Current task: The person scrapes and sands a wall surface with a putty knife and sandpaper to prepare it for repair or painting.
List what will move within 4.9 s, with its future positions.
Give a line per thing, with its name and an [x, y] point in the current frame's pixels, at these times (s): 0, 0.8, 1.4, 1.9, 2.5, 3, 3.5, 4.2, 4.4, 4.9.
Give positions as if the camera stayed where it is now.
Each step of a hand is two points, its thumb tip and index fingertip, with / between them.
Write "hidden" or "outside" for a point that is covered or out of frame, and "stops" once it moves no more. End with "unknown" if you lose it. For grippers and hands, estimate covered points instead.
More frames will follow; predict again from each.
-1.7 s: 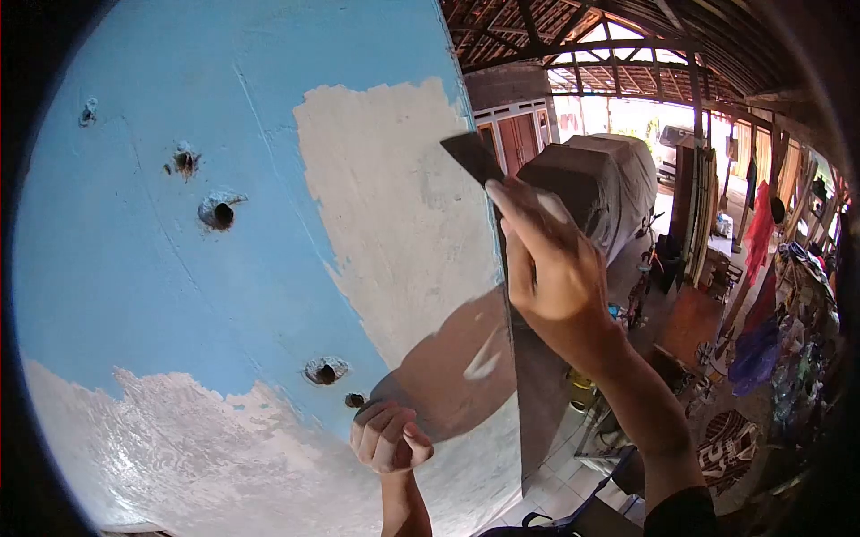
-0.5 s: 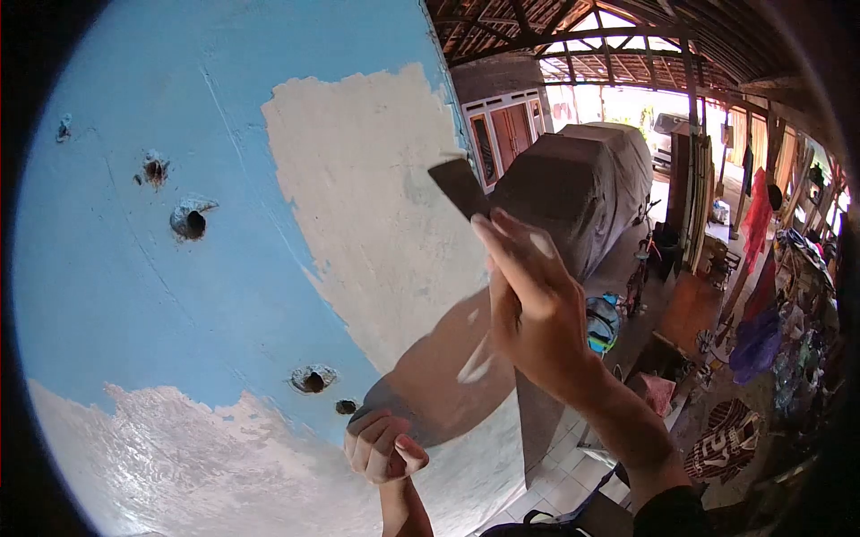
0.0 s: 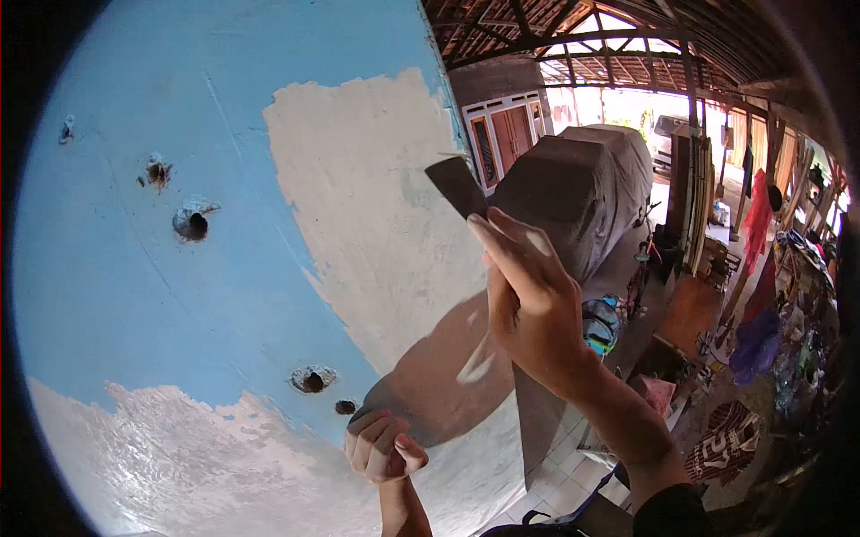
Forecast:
metal putty knife: [474, 209] [472, 209] [472, 193] [469, 196] [461, 175] [461, 157] [456, 155] [445, 131] [447, 131] [507, 372]
right hand: [497, 259]/[482, 215] [495, 257]/[478, 210] [500, 247]/[482, 202] [495, 240]/[478, 194] [484, 231]/[471, 177] [489, 208]/[472, 154] [494, 204]/[469, 154] [489, 203]/[460, 145] [484, 192]/[456, 140] [516, 385]/[516, 357]

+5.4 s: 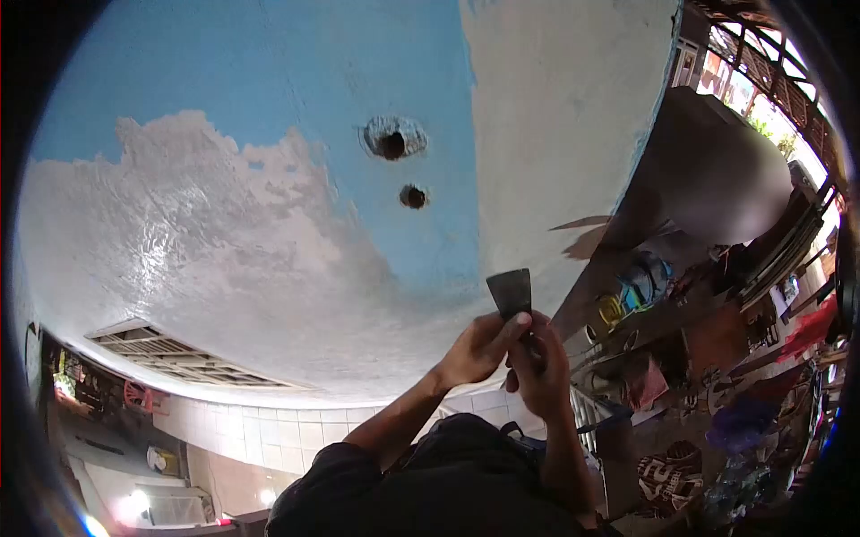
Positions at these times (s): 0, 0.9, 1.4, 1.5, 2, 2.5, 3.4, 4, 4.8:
metal putty knife: [519, 317] [493, 307] [494, 302] [491, 312] [490, 301] [489, 303] [487, 301] [488, 298] [507, 287]
left hand: [524, 320]/[540, 326] [491, 292]/[513, 312] [492, 291]/[514, 306] [492, 297]/[511, 313] [491, 291]/[510, 309] [485, 294]/[506, 312] [484, 295]/[504, 313] [483, 291]/[507, 310] [503, 264]/[530, 282]
right hand: [518, 345]/[518, 323] [496, 320]/[488, 304] [498, 320]/[487, 314] [494, 328]/[486, 319] [495, 322]/[484, 320] [490, 329]/[481, 323] [488, 330]/[480, 323] [490, 332]/[482, 320] [518, 318]/[506, 324]

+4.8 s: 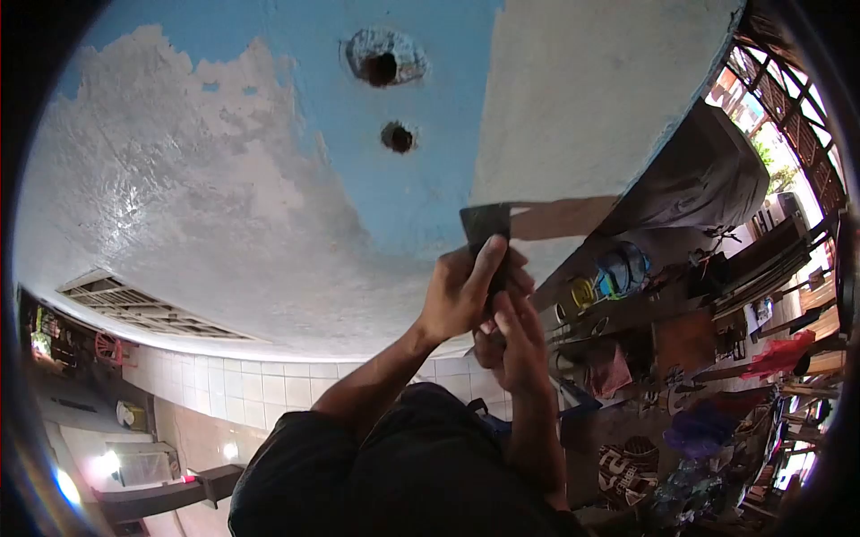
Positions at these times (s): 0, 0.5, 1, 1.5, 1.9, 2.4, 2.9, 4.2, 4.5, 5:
metal putty knife: [493, 259] [497, 256] [504, 235] [506, 239] [490, 247] [479, 236] [493, 233] [525, 160] [522, 154] [526, 163]
left hand: [494, 234]/[521, 258] [495, 231]/[522, 261] [501, 214]/[525, 246] [503, 217]/[527, 249] [488, 223]/[520, 252] [471, 219]/[502, 250] [497, 195]/[522, 233] [523, 121]/[556, 179] [521, 115]/[556, 176] [532, 98]/[566, 163]
right hand: [501, 296]/[487, 300] [504, 292]/[489, 299] [506, 282]/[493, 286] [511, 283]/[495, 292] [502, 286]/[485, 290] [481, 288]/[468, 297] [502, 269]/[485, 277] [534, 228]/[511, 245] [534, 223]/[509, 236] [533, 220]/[509, 226]

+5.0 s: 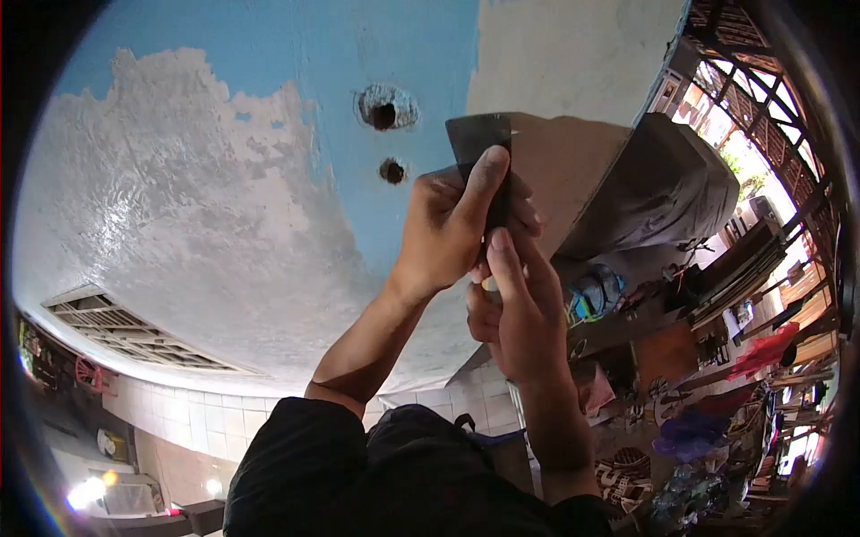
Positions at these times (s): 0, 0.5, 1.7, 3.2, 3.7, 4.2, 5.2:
metal putty knife: [492, 188] [518, 143] [559, 79] [574, 16] outside outside outside
left hand: [495, 139]/[524, 186] [525, 103]/[553, 157] [556, 15]/[587, 79] outside/[606, 38] outside/[613, 11] outside/[611, 4] unknown
right hand: [499, 230]/[481, 238] [535, 193]/[510, 193] [599, 149]/[547, 92] [628, 57]/[563, 15] [620, 19]/outside [629, 17]/outside unknown

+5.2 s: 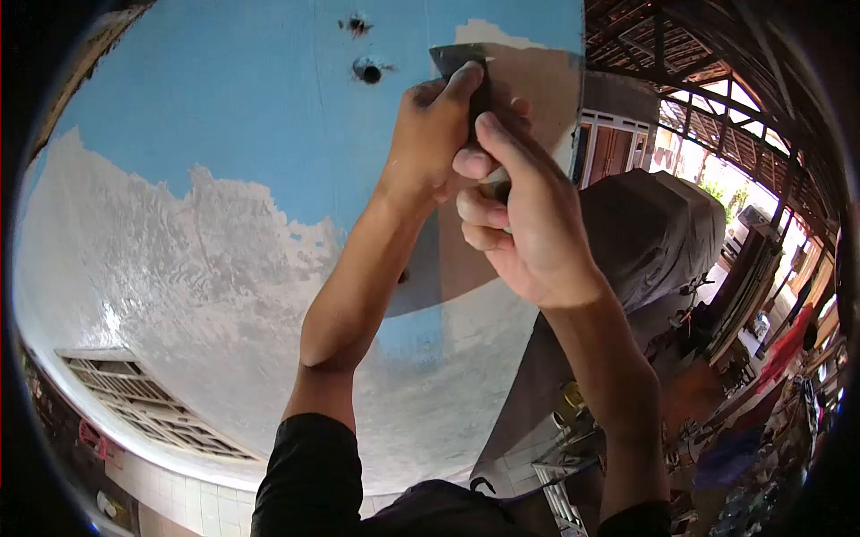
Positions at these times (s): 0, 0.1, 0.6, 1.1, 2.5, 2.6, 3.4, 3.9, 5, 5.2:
metal putty knife: [476, 103] [479, 91] [473, 183] [477, 184] [483, 136] [483, 142] [483, 107] [482, 109] [475, 133] [475, 146]
left hand: [475, 65]/[507, 90] [477, 58]/[507, 89] [469, 138]/[497, 173] [475, 145]/[502, 184] [482, 105]/[508, 140] [485, 110]/[509, 142] [477, 87]/[504, 115] [481, 74]/[507, 99] [470, 98]/[501, 134] [475, 104]/[499, 134]
right hand: [489, 113]/[485, 120] [489, 104]/[489, 111] [490, 202]/[466, 183] [494, 213]/[471, 193] [503, 163]/[480, 148] [502, 163]/[482, 153] [493, 130]/[491, 132] [494, 123]/[500, 125] [488, 160]/[470, 146] [488, 159]/[476, 154]

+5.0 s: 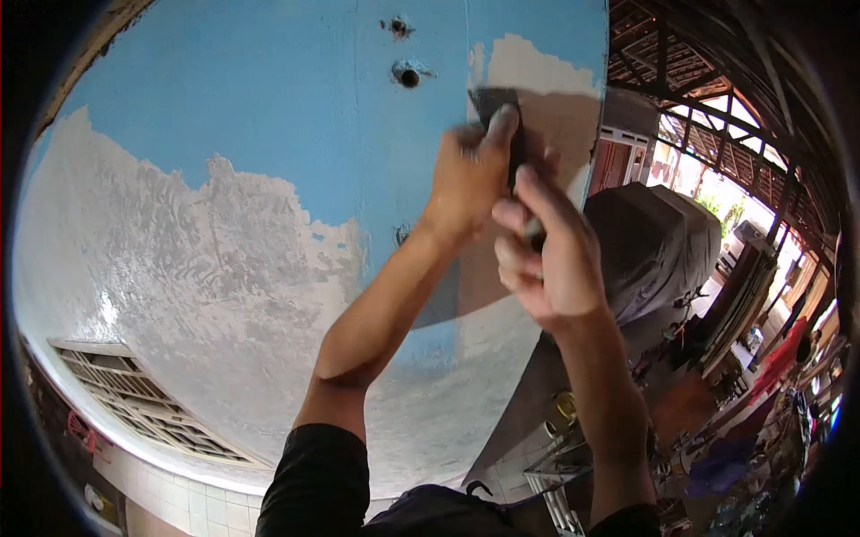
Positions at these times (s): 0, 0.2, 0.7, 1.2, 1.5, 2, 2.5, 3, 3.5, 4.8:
metal putty knife: [512, 146] [511, 158] [520, 100] [519, 156] [526, 125] [528, 88] [531, 74] [533, 51] [539, 21] [552, 384]
left hand: [508, 111]/[532, 148] [512, 118]/[529, 149] [514, 72]/[539, 102] [519, 111]/[535, 146] [519, 89]/[542, 126] [524, 61]/[543, 87] [534, 49]/[542, 72] [527, 20]/[549, 49] [530, 4]/[551, 33] [460, 441]/[465, 451]
right hand: [529, 174]/[509, 159] [530, 173]/[516, 167] [535, 124]/[537, 128] [537, 172]/[530, 167] [542, 144]/[539, 142] [545, 105]/[544, 110] [544, 84]/[549, 91] [551, 53]/[553, 61] [548, 20]/[556, 30] [544, 410]/[565, 390]

